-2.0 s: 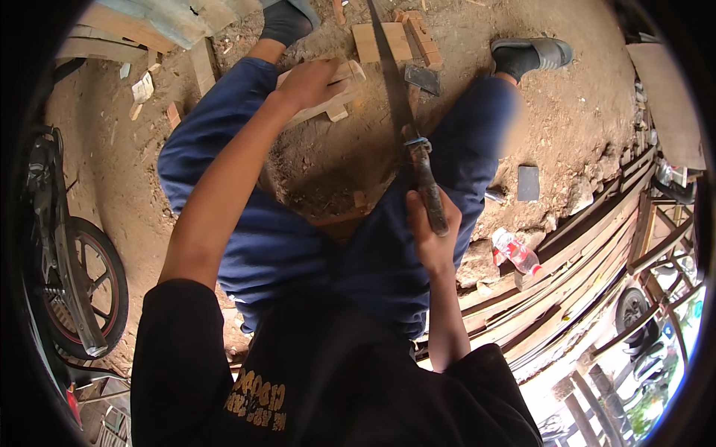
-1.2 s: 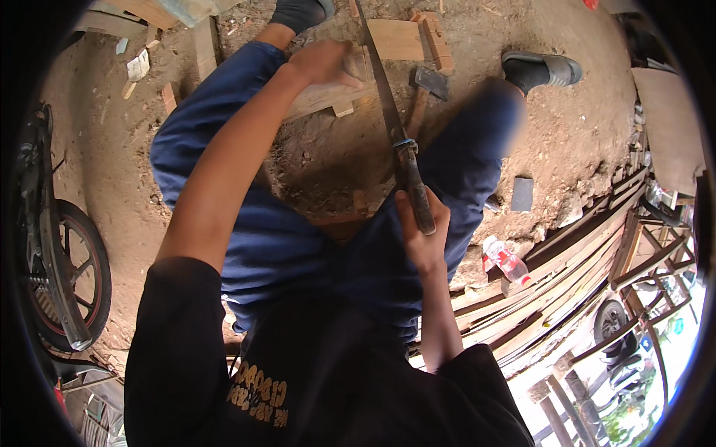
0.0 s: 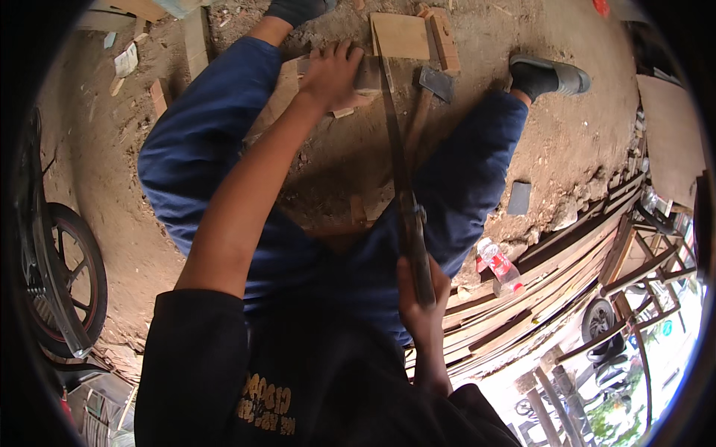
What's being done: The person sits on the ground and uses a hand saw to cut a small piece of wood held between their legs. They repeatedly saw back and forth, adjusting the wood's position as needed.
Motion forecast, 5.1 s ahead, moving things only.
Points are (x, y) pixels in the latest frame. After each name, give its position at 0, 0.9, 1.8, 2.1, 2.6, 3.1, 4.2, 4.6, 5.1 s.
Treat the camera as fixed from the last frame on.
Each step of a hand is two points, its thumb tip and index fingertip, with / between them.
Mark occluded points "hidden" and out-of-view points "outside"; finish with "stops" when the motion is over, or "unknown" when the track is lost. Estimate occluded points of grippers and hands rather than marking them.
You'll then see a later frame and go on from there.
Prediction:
hand saw with dark handle: (402, 179) (392, 96) (394, 129) (394, 102) (402, 172) (402, 153) (399, 174) (400, 175) (394, 105)
small dark wooden board: (343, 74) (345, 71) (344, 78) (343, 76) (342, 75) (340, 72) (335, 64) stops
left hand: (361, 97)/(356, 50) (359, 92)/(355, 46) (366, 92)/(359, 44) (368, 100)/(359, 50) (362, 96)/(356, 48) (361, 95)/(351, 49) (348, 91)/(342, 39) (344, 90)/(335, 38) (352, 92)/(342, 40)
right hand: (399, 259)/(400, 256) (377, 162)/(377, 156) (381, 197)/(381, 192) (383, 161)/(381, 166) (394, 238)/(394, 234) (391, 219)/(389, 223) (392, 235)/(391, 234) (389, 250)/(390, 250) (376, 186)/(379, 175)

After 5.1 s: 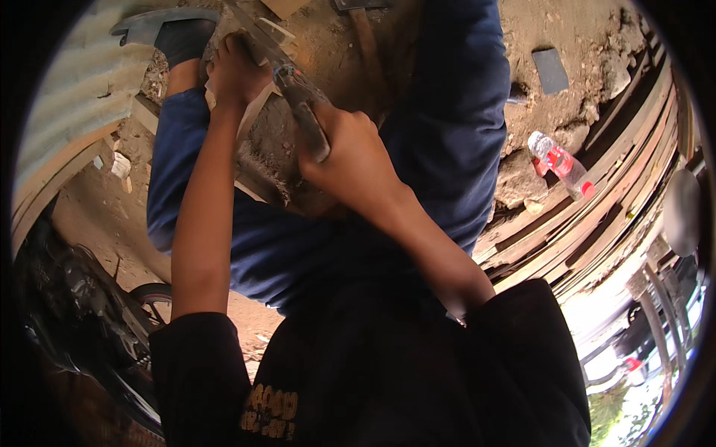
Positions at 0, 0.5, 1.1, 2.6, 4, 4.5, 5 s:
hand saw with dark handle: (280, 65) (303, 103) (285, 76) (301, 89) (358, 139) (336, 134) (329, 125)
left hand: (286, 63)/(240, 33) (285, 60)/(242, 34) (289, 57)/(247, 27) (248, 25)/(249, 36) (285, 50)/(244, 36) (288, 54)/(248, 36) (257, 46)/(220, 32)
right hand: (320, 150)/(318, 136) (341, 203)/(333, 177) (309, 147)/(321, 149) (327, 156)/(339, 160) (403, 236)/(415, 243) (374, 221)/(392, 233) (367, 201)/(384, 215)

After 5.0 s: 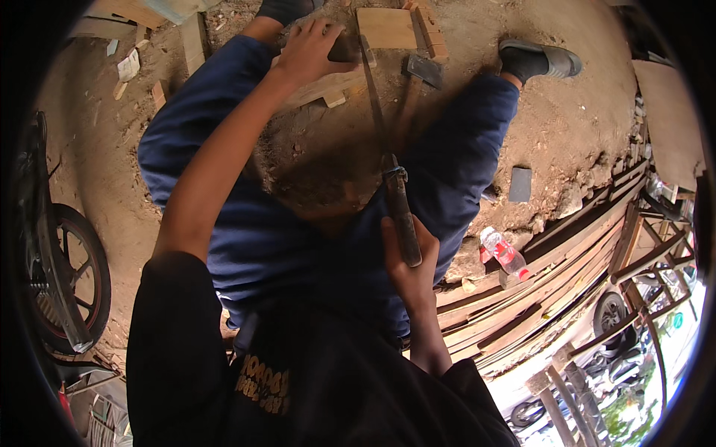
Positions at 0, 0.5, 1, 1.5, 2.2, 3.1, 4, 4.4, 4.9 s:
hand saw with dark handle: (387, 150) (393, 151) (390, 146) (394, 147) (400, 160) stops
left hand: (348, 56)/(335, 23) outside outside (323, 91)/(313, 71) (289, 73)/(282, 58) (295, 63)/(284, 59) (301, 79)/(293, 47) (329, 87)/(316, 34) (348, 88)/(340, 34)
right hand: (385, 220)/(390, 237) (390, 217)/(393, 232) (386, 210)/(386, 216) (392, 211)/(397, 228) (398, 225)/(403, 240) (391, 220)/(399, 235) (392, 220)/(399, 237) (395, 221)/(400, 236) (394, 232)/(401, 248)

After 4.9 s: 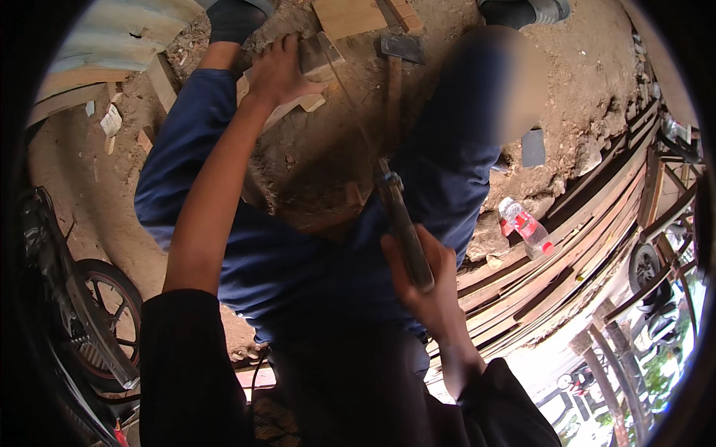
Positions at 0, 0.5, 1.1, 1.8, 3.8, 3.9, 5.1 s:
hand saw with dark handle: (378, 159) (384, 166) (343, 84) (336, 72) (350, 118) (354, 123) (334, 81)
small dark wooden board: (296, 60) (304, 62) (301, 67) (300, 64) (284, 69) (284, 69) (293, 64)
left hand: (321, 87)/(296, 34) (321, 84)/(300, 40) (326, 82)/(302, 38) (324, 83)/(299, 37) (309, 85)/(287, 43) stops
right hand: (386, 241)/(397, 255) (394, 257)/(402, 267) (358, 163)/(361, 166) (358, 151)/(356, 145) (354, 164)/(360, 161) (360, 171)/(365, 168) (345, 147)/(345, 140)

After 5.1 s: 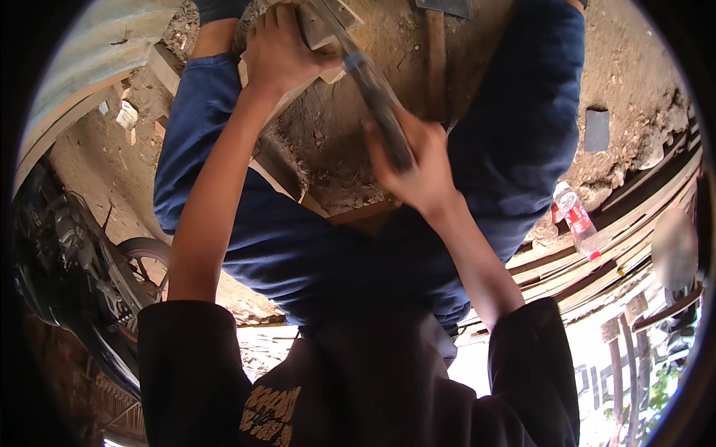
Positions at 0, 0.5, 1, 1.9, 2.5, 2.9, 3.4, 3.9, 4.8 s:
hand saw with dark handle: (351, 54) (363, 60) (387, 101) (348, 33) (384, 106) (378, 108) (357, 62) (338, 43) (390, 144)
left hand: (334, 49)/(296, 11) (336, 53)/(296, 5) (334, 55)/(297, 9) (339, 56)/(304, 6) (342, 50)/(307, 4) (340, 52)/(300, 6) (336, 50)/(299, 5) (335, 38)/(301, 3) outside/(310, 6)
right hand: (373, 136)/(372, 127) (381, 143)/(385, 148) (389, 160)/(392, 164) (376, 126)/(375, 123) (389, 169)/(392, 170) (381, 178)/(391, 183) (372, 144)/(381, 151) (350, 116)/(365, 137) (392, 242)/(398, 229)

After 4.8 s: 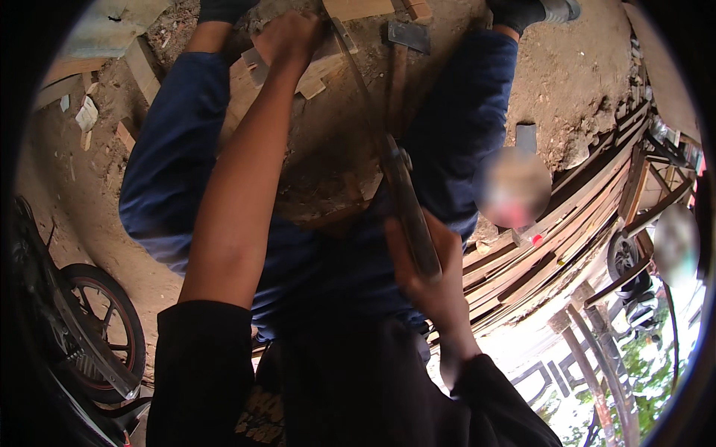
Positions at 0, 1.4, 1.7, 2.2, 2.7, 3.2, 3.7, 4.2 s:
hand saw with dark handle: (386, 140) (366, 59) (359, 60) (371, 81) (400, 139) (369, 70) (382, 121) (375, 136)
small dark wooden board: (296, 51) (291, 49) (295, 50) (298, 54) (295, 50) (302, 52) (283, 49) (267, 50)
left hand: (308, 15)/(298, 27) (302, 21)/(290, 29) (302, 17)/(292, 29) (311, 23)/(305, 32) (306, 20)/(297, 30) (308, 19)/(298, 28) (291, 13)/(279, 27) (285, 20)/(269, 28)
right hand: (389, 220)/(390, 211) (364, 124)/(386, 108) (357, 125)/(381, 72) (392, 160)/(400, 113) (418, 208)/(425, 148) (388, 179)/(399, 119) (397, 214)/(406, 153) (382, 219)/(396, 157)

